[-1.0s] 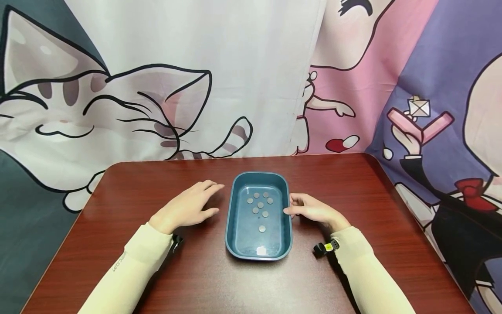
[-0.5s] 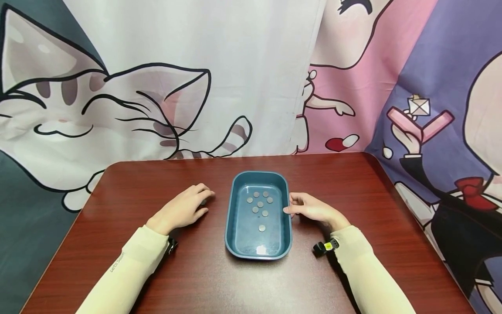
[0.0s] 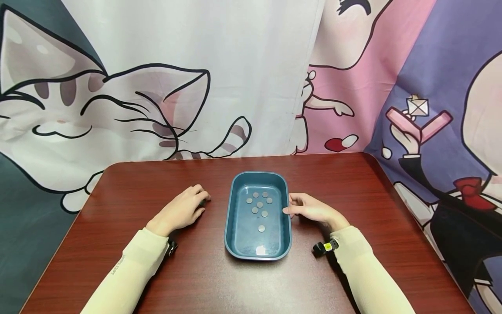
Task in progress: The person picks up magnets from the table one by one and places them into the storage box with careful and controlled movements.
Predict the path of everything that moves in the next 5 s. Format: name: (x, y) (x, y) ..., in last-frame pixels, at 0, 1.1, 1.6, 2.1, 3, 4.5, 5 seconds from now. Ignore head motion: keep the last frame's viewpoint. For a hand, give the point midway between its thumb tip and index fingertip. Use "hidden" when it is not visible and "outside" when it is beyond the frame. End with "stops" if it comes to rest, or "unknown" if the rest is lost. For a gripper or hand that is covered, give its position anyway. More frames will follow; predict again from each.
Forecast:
small round gray magnet: (205, 202) (203, 205) (208, 204) (226, 196) hidden hidden hidden
left hand: (205, 204) (198, 209) (205, 207) (223, 199) (268, 205) (275, 210) (277, 209)

